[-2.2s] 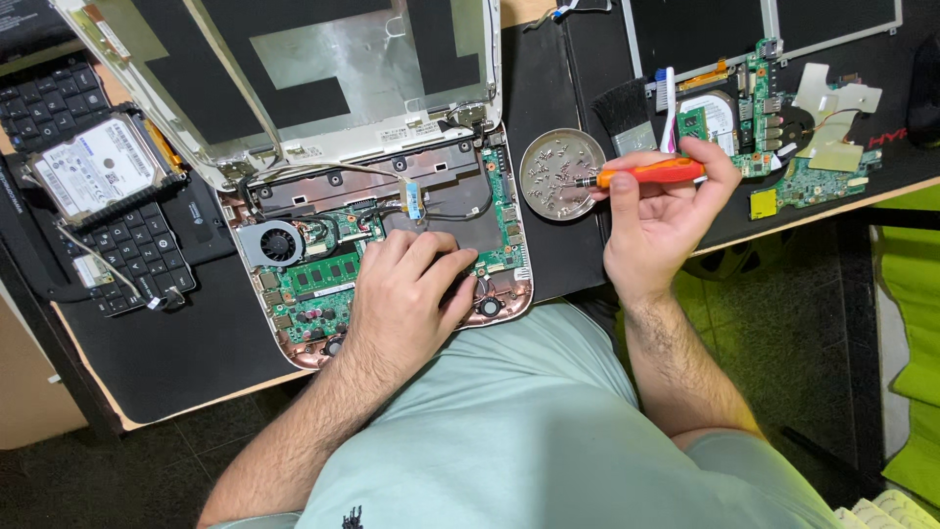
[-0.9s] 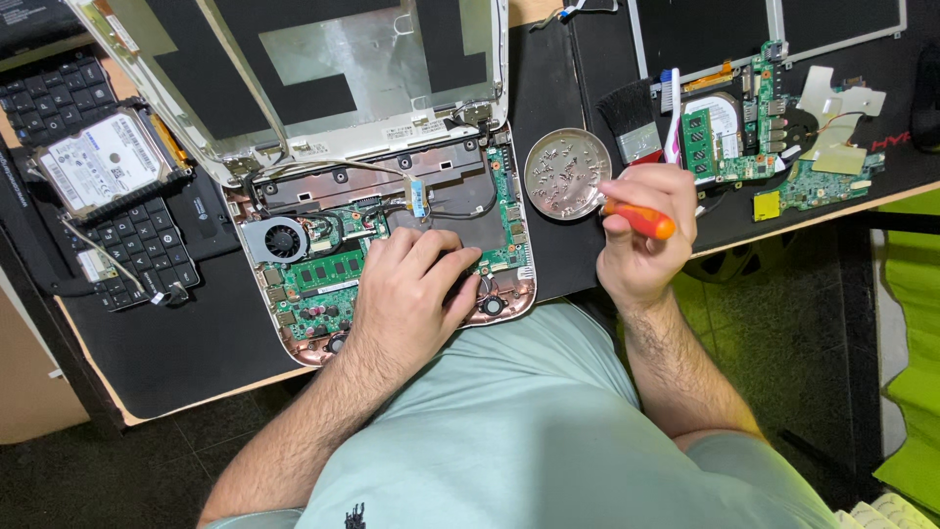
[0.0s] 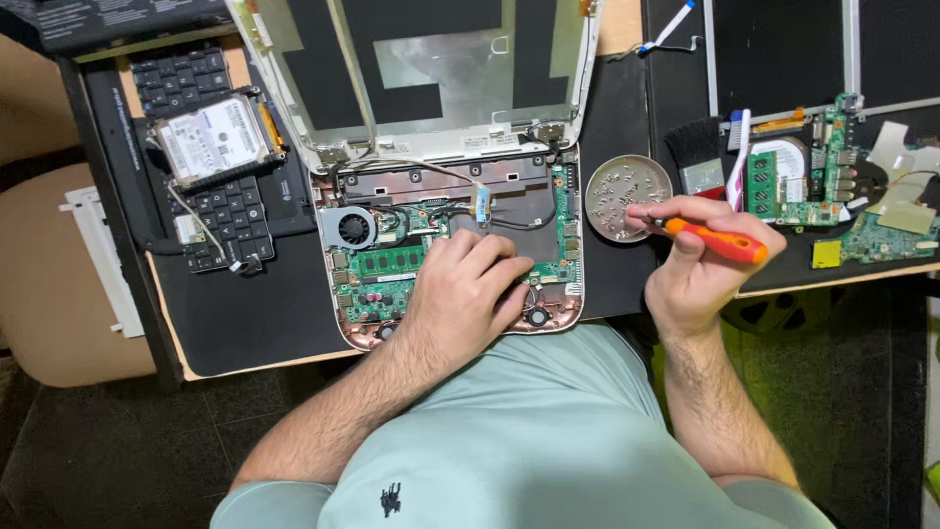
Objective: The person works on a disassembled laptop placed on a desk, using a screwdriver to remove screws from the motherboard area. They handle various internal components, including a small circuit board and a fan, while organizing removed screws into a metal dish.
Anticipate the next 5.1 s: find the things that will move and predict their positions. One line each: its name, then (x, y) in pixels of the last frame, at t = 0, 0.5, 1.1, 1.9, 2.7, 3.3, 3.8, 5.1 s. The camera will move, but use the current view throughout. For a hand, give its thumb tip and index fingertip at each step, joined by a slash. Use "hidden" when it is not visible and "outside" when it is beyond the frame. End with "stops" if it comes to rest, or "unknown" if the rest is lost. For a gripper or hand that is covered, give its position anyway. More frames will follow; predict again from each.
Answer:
orange and red screwdriver: (702, 237) (686, 240) (664, 234) (681, 234) (613, 270) (597, 266) (596, 275) (583, 288)
left hand: (525, 283)/(528, 264) (525, 282)/(527, 268) (525, 281)/(525, 268) (525, 281)/(526, 267) (523, 285)/(522, 269) (522, 285)/(523, 268) (530, 284)/(527, 278) (527, 282)/(516, 286)
right hand: (694, 235)/(721, 223) (647, 238)/(680, 227) (625, 225)/(657, 222) (645, 228)/(675, 223) (592, 280)/(641, 236) (574, 268)/(625, 233) (584, 280)/(631, 249) (554, 301)/(613, 274)

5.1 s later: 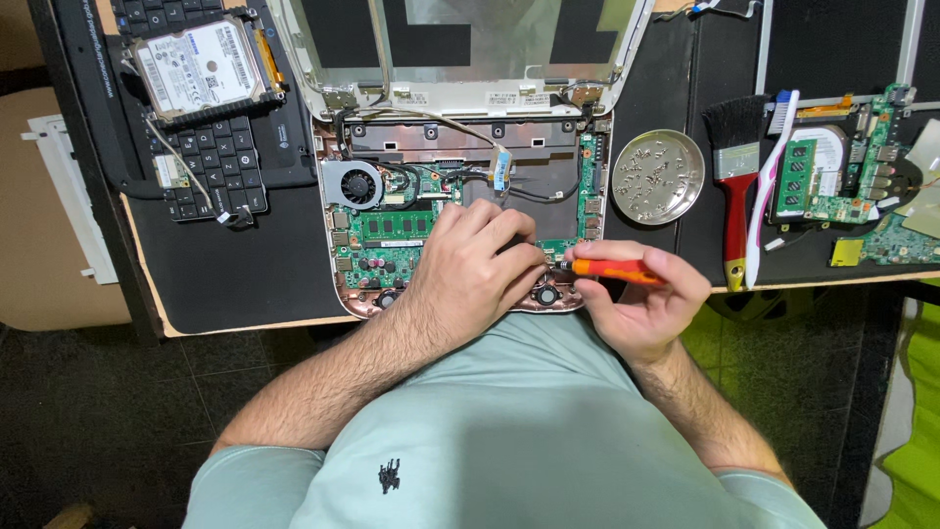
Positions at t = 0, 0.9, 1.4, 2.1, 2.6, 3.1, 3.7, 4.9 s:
orange and red screwdriver: (608, 269) (608, 276) (601, 271) (591, 272) (578, 276) (584, 274) (579, 273) hidden
right hand: (574, 281)/(644, 257) (586, 283)/(668, 269) (578, 270)/(641, 258) (568, 272)/(617, 253) (552, 280)/(596, 279) (562, 274)/(609, 275) (559, 273)/(598, 277) (553, 293)/(605, 277)

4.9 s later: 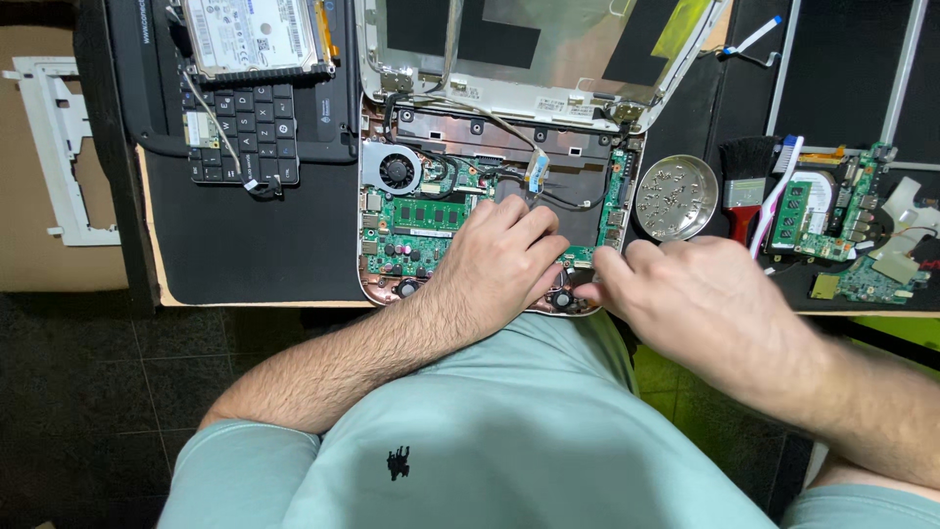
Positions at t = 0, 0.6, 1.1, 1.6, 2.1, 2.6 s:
right hand: (580, 295)/(632, 284) (647, 274)/(631, 263) (630, 279)/(623, 270) (616, 282)/(611, 273) (581, 292)/(619, 300) (631, 286)/(621, 297)

